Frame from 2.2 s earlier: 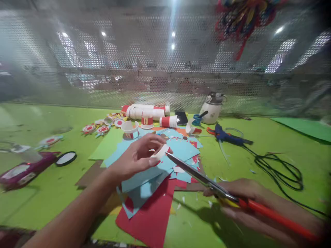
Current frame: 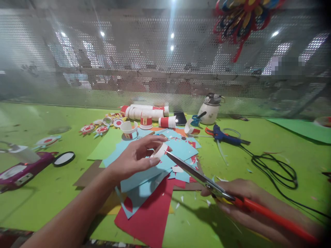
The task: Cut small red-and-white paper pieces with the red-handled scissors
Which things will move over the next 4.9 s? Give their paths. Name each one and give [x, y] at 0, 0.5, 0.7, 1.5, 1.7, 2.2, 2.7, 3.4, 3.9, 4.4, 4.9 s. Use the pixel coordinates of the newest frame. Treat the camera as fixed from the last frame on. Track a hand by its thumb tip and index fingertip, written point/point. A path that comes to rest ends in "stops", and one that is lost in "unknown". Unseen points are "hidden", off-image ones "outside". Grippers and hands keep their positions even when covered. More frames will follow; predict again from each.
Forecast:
red-handled scissors: [226, 196] [220, 191] [215, 186] [213, 186] [212, 187] [213, 187] [213, 186] [213, 185] [229, 176] [213, 186] [213, 186]
red-and-white paper cup base: [161, 151] [158, 143] [158, 142] [162, 147] stops
left hand: [160, 161]/[167, 143] [162, 154]/[163, 133] [164, 152]/[163, 131] [166, 158]/[166, 137] [165, 158]/[165, 135] [168, 157]/[165, 136] [169, 157]/[165, 135] [167, 157]/[166, 135] [166, 155]/[167, 135] [166, 157]/[167, 136] [166, 157]/[168, 138]
right hand: [219, 203]/[200, 197] [216, 196]/[199, 194] [209, 194]/[196, 183] [220, 194]/[201, 173] [224, 195]/[203, 176] [222, 193]/[204, 175] [220, 194]/[203, 174] [220, 192]/[206, 181] [224, 183]/[214, 167] [221, 192]/[204, 176] [218, 194]/[204, 177]

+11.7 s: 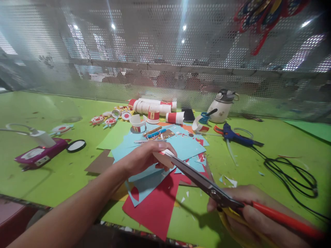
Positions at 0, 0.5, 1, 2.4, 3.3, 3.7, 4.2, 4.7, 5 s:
red-handled scissors: hidden hidden hidden [226, 196] [222, 178] [221, 178] [220, 178] [216, 173] [216, 172]
red-and-white paper cup base: [164, 158] [166, 154] [169, 139] [170, 140] [168, 136] [167, 136] [165, 135] stops
left hand: [168, 146]/[175, 159] [165, 143]/[175, 157] [164, 139]/[176, 136] [170, 144]/[177, 138] [171, 148]/[174, 126] [173, 147]/[173, 128] [173, 144]/[171, 126] [171, 141]/[164, 128] [170, 142]/[164, 125]

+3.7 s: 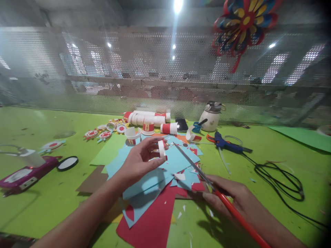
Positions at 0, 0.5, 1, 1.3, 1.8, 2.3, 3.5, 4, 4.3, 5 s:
red-handled scissors: [214, 188] [213, 189] [209, 183] [209, 183] [210, 183] [210, 183] [210, 172] [207, 167] [202, 168] [204, 170]
red-and-white paper cup base: [161, 149] [159, 148] [156, 147] [156, 148] [155, 148] [155, 151] [160, 153] [174, 167] [177, 167] [179, 177]
left hand: [166, 160]/[166, 141] [166, 157]/[164, 139] [165, 154]/[158, 142] [164, 155]/[158, 138] [163, 154]/[158, 142] [164, 155]/[156, 148] [169, 163]/[164, 138] [180, 182]/[176, 143] [180, 182]/[178, 147] [174, 163]/[188, 164]
right hand: [203, 191]/[196, 181] [202, 192]/[197, 180] [199, 187]/[194, 179] [199, 185]/[195, 176] [201, 185]/[197, 175] [202, 184]/[197, 174] [206, 173]/[203, 165] [188, 160]/[185, 159] [185, 166]/[181, 156] [185, 173]/[184, 156]

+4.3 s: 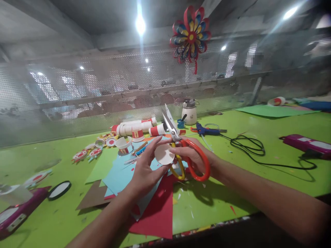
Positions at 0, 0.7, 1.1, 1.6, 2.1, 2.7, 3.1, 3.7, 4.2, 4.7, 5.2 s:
red-handled scissors: [183, 147] [185, 149] [188, 148] [184, 148] [186, 148] [186, 165] [186, 167] [186, 167] [186, 168] [188, 167] [186, 165]
red-and-white paper cup base: [164, 154] [169, 161] [170, 160] [166, 159] [152, 148] [144, 142] stops
left hand: [170, 165]/[162, 137] [162, 151]/[174, 150] [162, 155]/[173, 147] [159, 153]/[172, 149] [145, 146]/[156, 140] [140, 145]/[146, 134] [143, 146]/[148, 135] [143, 145]/[148, 135] [143, 145]/[148, 136] [143, 145]/[147, 135] [142, 144]/[146, 133]
right hand: [170, 150]/[166, 145] [172, 156]/[169, 144] [174, 154]/[172, 142] [173, 154]/[171, 144] [177, 149]/[181, 158] [175, 176]/[184, 178] [174, 177]/[181, 178] [175, 176]/[180, 179] [174, 176]/[180, 181] [176, 174]/[189, 181] [175, 169]/[178, 176]

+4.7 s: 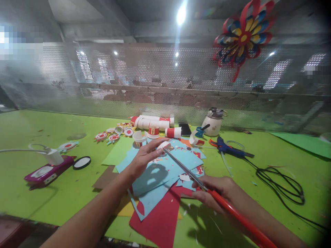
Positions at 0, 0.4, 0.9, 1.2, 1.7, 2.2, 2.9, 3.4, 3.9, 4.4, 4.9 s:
right hand: [192, 193]/[203, 204] [193, 188]/[192, 193] [202, 182]/[204, 201] [216, 208]/[205, 199] [210, 203]/[198, 194] [221, 219]/[207, 203] [218, 211]/[205, 198] [225, 218]/[210, 199] [226, 235]/[213, 206] [221, 212]/[207, 196] [211, 195]/[199, 185]

